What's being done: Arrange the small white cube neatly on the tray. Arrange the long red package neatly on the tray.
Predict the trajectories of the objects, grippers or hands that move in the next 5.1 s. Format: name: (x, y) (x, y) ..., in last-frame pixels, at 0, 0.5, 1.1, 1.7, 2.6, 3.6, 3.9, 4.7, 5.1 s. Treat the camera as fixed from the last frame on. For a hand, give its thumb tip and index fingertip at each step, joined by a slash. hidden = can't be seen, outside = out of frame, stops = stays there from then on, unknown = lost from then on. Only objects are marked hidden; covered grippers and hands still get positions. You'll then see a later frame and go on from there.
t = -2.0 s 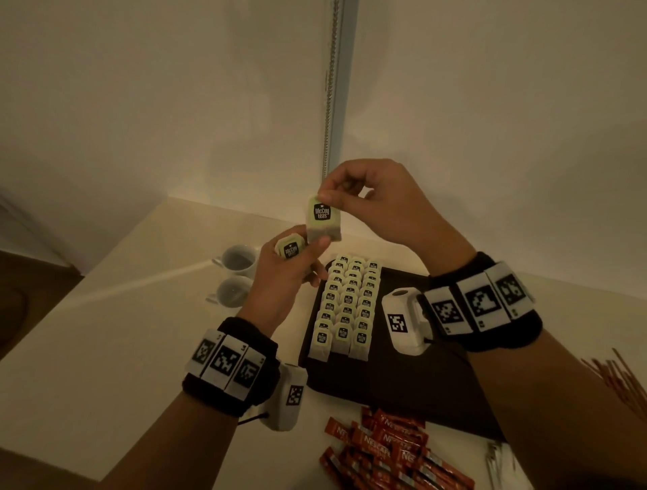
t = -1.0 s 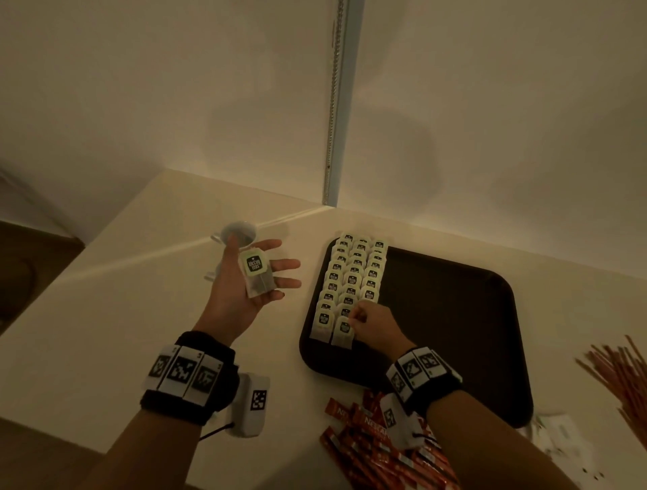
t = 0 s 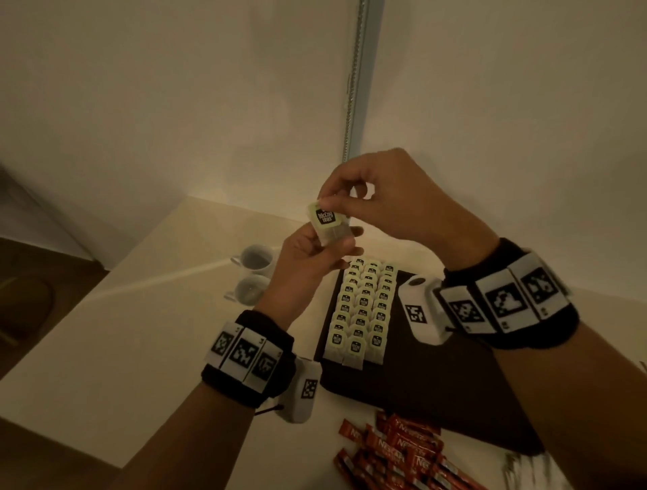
small white tea bag: (329, 222) (331, 221) (343, 220) (374, 273) (375, 358) stops
bunch of red Nescafe sachets: hidden hidden hidden hidden hidden (427, 480) (419, 465) (412, 309) (414, 239)
left hand: (354, 238)/(355, 226) (350, 226)/(357, 217) (353, 237)/(353, 212) (332, 287)/(333, 271) (212, 418)/(225, 414) (233, 475)/(245, 471) (229, 475)/(241, 472) (401, 336)/(394, 292) (447, 231)/(437, 223)
right hand: (318, 199)/(317, 198) (321, 197)/(319, 197) (339, 196)/(338, 197) (377, 257)/(373, 257) (381, 348)/(384, 344) outside/(443, 446) (428, 483)/(435, 459) (416, 323)/(418, 312) (408, 287)/(416, 238)

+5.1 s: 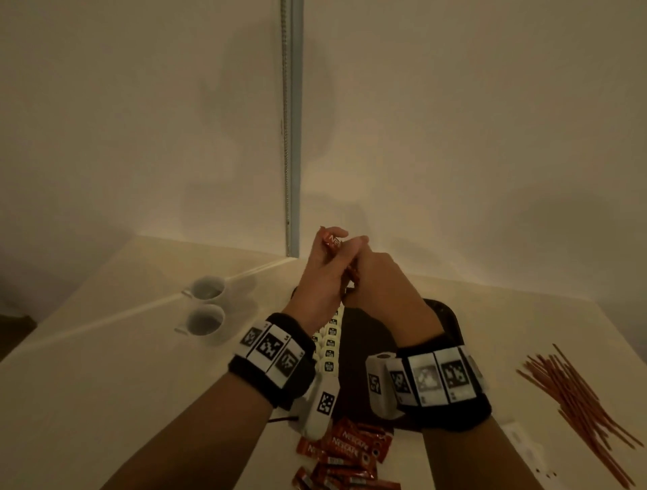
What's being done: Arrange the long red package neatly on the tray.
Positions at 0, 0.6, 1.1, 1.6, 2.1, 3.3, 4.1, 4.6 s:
bunch of red Nescafe sachets: (338, 251) (340, 239) (326, 256) (322, 272) (329, 289) (302, 284) (306, 286) (313, 275)
red Nescafe sachet: hidden hidden (351, 259) (362, 262) (371, 277) (362, 298) (361, 292) (362, 287)
left hand: (359, 240)/(352, 235) (345, 228)/(342, 217) (325, 238)/(340, 243) (348, 263)/(346, 263) (351, 277)/(353, 278) (309, 275)/(315, 277) (311, 277)/(317, 277) (318, 261)/(329, 268)
right hand: (340, 293)/(343, 251) (356, 261)/(359, 255) (364, 259)/(356, 261) (378, 254)/(378, 251) (383, 262)/(384, 261) (374, 299)/(379, 297) (371, 280)/(378, 284) (329, 295)/(334, 285)

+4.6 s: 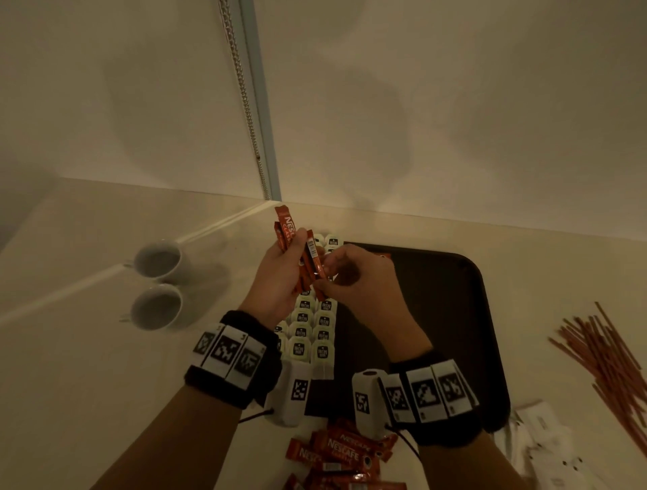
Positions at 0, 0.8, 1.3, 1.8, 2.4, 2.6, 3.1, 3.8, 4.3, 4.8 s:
bunch of red Nescafe sachets: (294, 250) (288, 258) (294, 270) (301, 279) (302, 255) (298, 257) (275, 278) (286, 274) (287, 269) (283, 268)
red Nescafe sachet: (314, 257) (378, 305) (395, 300) (393, 300) (360, 268) (351, 263) (383, 275) (368, 259) (368, 263) (364, 267)
left hand: (300, 228)/(316, 235) (319, 244)/(308, 254) (309, 250)/(314, 253) (331, 267)/(334, 267) (339, 259)/(338, 253) (334, 259)/(330, 251) (283, 256)/(282, 263) (288, 258)/(300, 257) (302, 262)/(303, 262) (297, 262)/(298, 262)
right hand: (317, 282)/(325, 267) (363, 264)/(361, 260) (404, 310)/(407, 293) (402, 308)/(399, 299) (366, 262)/(369, 245) (374, 262)/(374, 249) (401, 280)/(398, 273) (382, 261)/(389, 256) (383, 260)/(394, 254) (364, 271)/(369, 260)

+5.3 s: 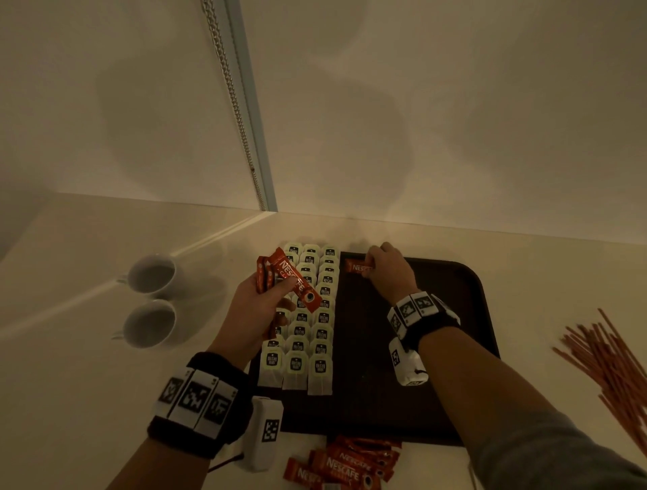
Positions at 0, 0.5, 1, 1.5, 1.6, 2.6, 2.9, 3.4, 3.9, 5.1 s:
bunch of red Nescafe sachets: (276, 281) (273, 280) (281, 290) (266, 299) (268, 301) (285, 292) (282, 279) (275, 278) (287, 279) hidden
red Nescafe sachet: (295, 279) (302, 273) (326, 271) (371, 279) (371, 283) (363, 277) stops
red Nescafe sachet: hidden hidden hidden hidden hidden (297, 293) (309, 277) (322, 290) (329, 292) (363, 278)
left hand: (293, 275)/(295, 274) (299, 273)/(297, 271) (307, 269)/(309, 270) (272, 276)/(276, 287) (274, 288)/(275, 288) (292, 289)/(299, 280) (305, 279)/(309, 276) (306, 277)/(311, 277) (318, 284)/(318, 283) (269, 299)/(277, 298)
right hand: (363, 270)/(368, 260) (347, 250)/(351, 252) (348, 265)/(345, 257) (391, 285)/(392, 278) (388, 287)/(388, 281) (379, 270)/(386, 264) (320, 293)/(321, 286) (346, 290)/(349, 278) (355, 292)/(352, 279) (380, 277)/(387, 269)

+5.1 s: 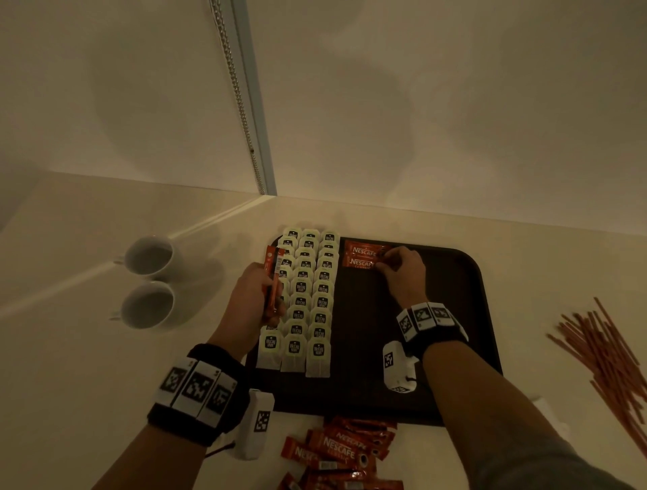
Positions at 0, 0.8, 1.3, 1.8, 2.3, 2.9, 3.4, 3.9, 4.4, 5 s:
red Nescafe sachet: (273, 284) (319, 267) (339, 284) (332, 261) (333, 261) (367, 282) (363, 268) (366, 274) stops
left hand: (268, 282)/(276, 281) (307, 268)/(305, 243) (318, 265)/(314, 249) (323, 265)/(327, 251) (326, 261)/(330, 249) (235, 315)/(248, 308) (188, 380)/(203, 372) (176, 405)/(192, 397) (149, 479)/(168, 470) outside
right hand: (379, 263)/(386, 255) (339, 264)/(336, 260) (326, 262)/(321, 253) (343, 253)/(340, 246) (351, 256)/(345, 245) (384, 285)/(385, 279) (378, 270)/(383, 262) (370, 303)/(371, 295) outside/(338, 456) outside/(338, 480)

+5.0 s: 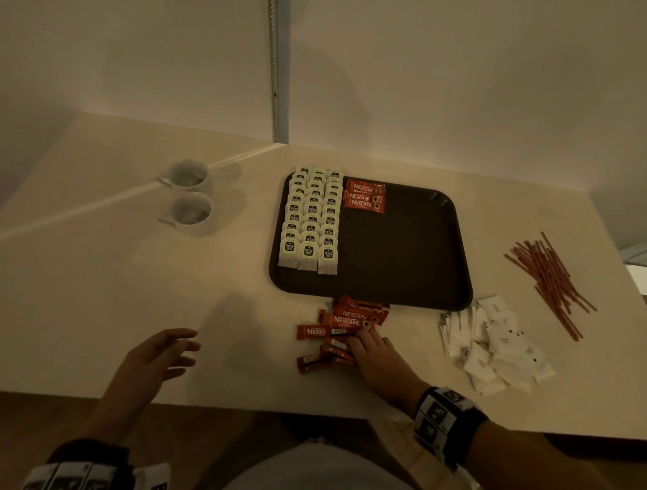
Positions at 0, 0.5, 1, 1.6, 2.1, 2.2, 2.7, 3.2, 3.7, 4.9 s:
bunch of red Nescafe sachets: (342, 351) (348, 227) (331, 187) (323, 181) (302, 157) (310, 160) (312, 168) (317, 158) (312, 195) (295, 204)
red Nescafe sachet: hidden hidden hidden hidden hidden hidden hidden hidden (355, 177) (371, 209)
left hand: (182, 343)/(198, 337) (256, 258)/(266, 254) (319, 132)/(325, 135) (321, 152)/(322, 149) (299, 131)/(293, 129) (316, 137)/(310, 127) (322, 152)/(315, 138) (328, 154)/(332, 142) (330, 168)/(338, 175) (300, 189)/(300, 187)
right hand: (345, 366)/(344, 344) (343, 242)/(339, 236) (322, 169)/(327, 165) (312, 164)/(317, 149) (304, 185)/(320, 162) (300, 190)/(319, 161) (311, 214)/(314, 159) (328, 195)/(331, 174) (382, 170)/(373, 170) (388, 212)/(387, 206)

